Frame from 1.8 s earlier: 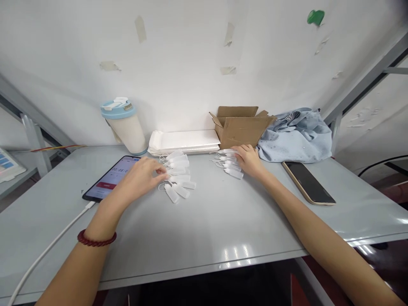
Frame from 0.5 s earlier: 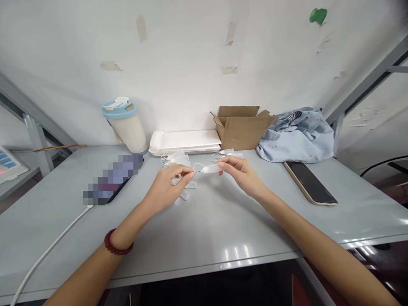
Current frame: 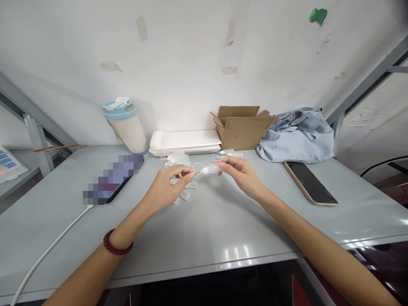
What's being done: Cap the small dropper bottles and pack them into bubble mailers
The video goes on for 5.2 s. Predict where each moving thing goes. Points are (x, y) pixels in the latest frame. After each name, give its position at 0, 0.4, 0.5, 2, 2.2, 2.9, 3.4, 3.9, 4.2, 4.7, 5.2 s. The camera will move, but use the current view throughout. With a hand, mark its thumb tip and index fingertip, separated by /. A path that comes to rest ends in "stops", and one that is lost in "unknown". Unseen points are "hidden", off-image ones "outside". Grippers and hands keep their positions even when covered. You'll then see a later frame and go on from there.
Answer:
small translucent dropper bottle: (212, 170) (212, 170) (212, 170) (207, 178) (208, 175) (177, 166) (178, 165) hidden hidden hidden hidden
small translucent dropper bottle: (234, 173) (234, 173) (234, 173) (234, 173) (234, 173) (234, 173) (234, 170) (227, 176) (217, 177) (217, 178) (216, 180)
left hand: (195, 174)/(195, 178) (195, 175)/(196, 178) (196, 175)/(196, 178) (196, 178)/(194, 185) (195, 177)/(195, 182) (164, 167)/(162, 173) (166, 164)/(163, 166) (182, 169)/(182, 170) (193, 175)/(193, 171) (195, 176)/(197, 178) (200, 181)/(203, 184)
right hand: (220, 163)/(216, 169) (219, 163)/(215, 169) (219, 163)/(215, 169) (210, 178)/(206, 175) (210, 176)/(207, 173) (232, 155)/(230, 156) (233, 168)/(234, 168) (225, 177)/(226, 179) (216, 177)/(215, 182) (215, 178)/(213, 185) (215, 179)/(209, 183)

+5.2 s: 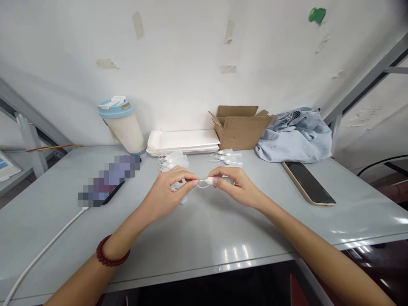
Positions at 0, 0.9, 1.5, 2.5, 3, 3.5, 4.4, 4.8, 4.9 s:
small translucent dropper bottle: (214, 181) (211, 185) (202, 175) (182, 171) (182, 171) (182, 171) hidden hidden hidden
small translucent dropper bottle: (234, 164) (234, 164) (234, 164) (234, 164) (234, 164) (233, 167) (219, 173) (218, 175) (218, 177)
left hand: (198, 182)/(201, 185) (199, 187)/(202, 193) (187, 178)/(188, 182) unknown
right hand: (213, 180)/(207, 184) (208, 186)/(204, 188) (211, 179)/(208, 173) (222, 164)/(220, 161) (223, 162)/(220, 160) (231, 169)/(229, 166) (219, 171)/(214, 178) (216, 172)/(212, 179) (215, 173)/(211, 180)

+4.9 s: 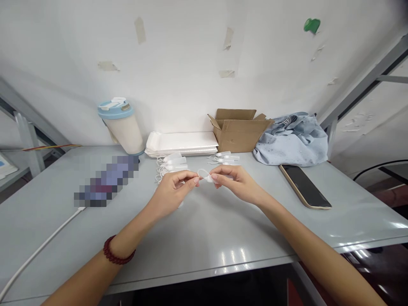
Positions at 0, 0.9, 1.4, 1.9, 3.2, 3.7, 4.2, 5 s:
small translucent dropper bottle: (215, 178) (216, 179) (212, 184) (212, 187) (177, 161) stops
small translucent dropper bottle: (232, 165) (232, 165) (232, 165) (232, 165) (230, 165) (222, 167) (218, 167) (217, 169)
left hand: (200, 178)/(200, 186) (200, 180)/(200, 187) (202, 187)/(204, 195) (204, 190)/(205, 200) (162, 161)/(162, 162) (186, 175)/(190, 172) (193, 176)/(194, 173) (195, 177)/(195, 179)
right hand: (212, 175)/(208, 182) (213, 175)/(211, 183) (210, 182)/(209, 190) (208, 185)/(208, 192) (233, 170)/(229, 164) (222, 169)/(218, 167) (221, 165)/(215, 166) (219, 167)/(212, 168)

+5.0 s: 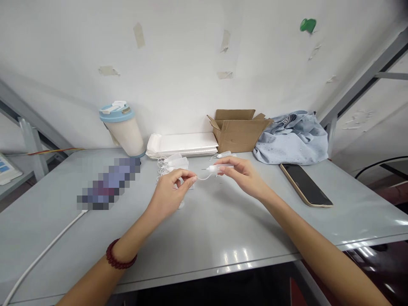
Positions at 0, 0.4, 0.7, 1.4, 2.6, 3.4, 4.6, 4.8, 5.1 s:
small translucent dropper bottle: (217, 169) (213, 174) (214, 174) (214, 177) (212, 180) (179, 167) hidden hidden hidden
small translucent dropper bottle: (230, 159) (230, 159) (230, 159) (230, 159) (230, 159) (230, 159) (218, 164) (216, 169) (214, 173)
left hand: (196, 177)/(196, 180) (197, 178)/(198, 181) (197, 177)/(197, 181) (199, 180)/(199, 184) (198, 183)/(200, 187) (167, 167)/(167, 170) (189, 176)/(193, 172) (191, 177)/(195, 172) (192, 177)/(195, 180)
right hand: (220, 167)/(213, 169) (216, 172)/(211, 173) (216, 172)/(210, 173) (215, 175)/(210, 178) (210, 180)/(207, 179) (240, 165)/(228, 159) (223, 164)/(218, 166) (221, 166)/(216, 171) (220, 168)/(214, 174)

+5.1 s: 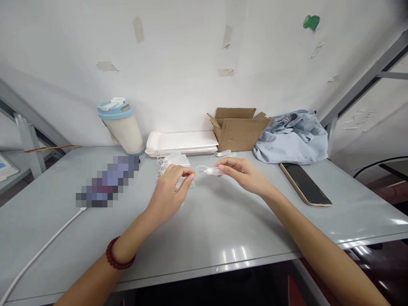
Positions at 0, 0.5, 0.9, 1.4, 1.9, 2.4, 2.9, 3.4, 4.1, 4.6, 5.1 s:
small translucent dropper bottle: (214, 172) (212, 174) (212, 175) (211, 175) (211, 176) (173, 150) (175, 156) stops
small translucent dropper bottle: (230, 157) (230, 157) (230, 157) (230, 157) (230, 157) (230, 157) (230, 158) (236, 162) (215, 175) stops
left hand: (192, 176)/(195, 178) (195, 174)/(195, 179) (194, 177)/(195, 180) (196, 179)/(197, 184) (197, 181)/(198, 184) (159, 154)/(160, 156) (160, 157)/(161, 157) (158, 157)/(159, 154) (191, 176)/(196, 168) (194, 176)/(196, 181) (195, 178)/(199, 182)
right hand: (220, 167)/(214, 172) (218, 169)/(213, 175) (215, 170)/(211, 175) (212, 172)/(209, 176) (210, 174)/(207, 176) (230, 164)/(226, 158) (236, 164)/(229, 157) (238, 164)/(231, 161) (214, 177)/(210, 179) (213, 176)/(208, 181) (213, 178)/(207, 181)

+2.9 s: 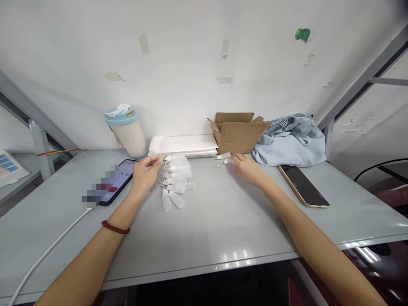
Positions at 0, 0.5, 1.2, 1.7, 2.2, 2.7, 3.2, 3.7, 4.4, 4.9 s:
small translucent dropper bottle: (229, 161) (235, 164) (214, 176) (213, 178) (213, 179) (213, 183) (211, 187) (211, 184) (180, 198) (178, 197)
left hand: (162, 160)/(163, 160) (160, 159)/(161, 157) (191, 177)/(196, 170) (194, 178)/(196, 182) (196, 180)/(199, 183) (197, 185)/(202, 190) (198, 188)/(203, 194) (200, 189)/(204, 188) (168, 194)/(162, 204) (165, 178)/(154, 191)
right hand: (236, 166)/(229, 159) (237, 167)/(231, 164) (213, 178)/(210, 181) (212, 177)/(208, 182) (212, 179)/(207, 183) (209, 184)/(206, 188) (208, 187)/(204, 191) (209, 183)/(206, 188) (225, 166)/(221, 159) (231, 165)/(221, 157)

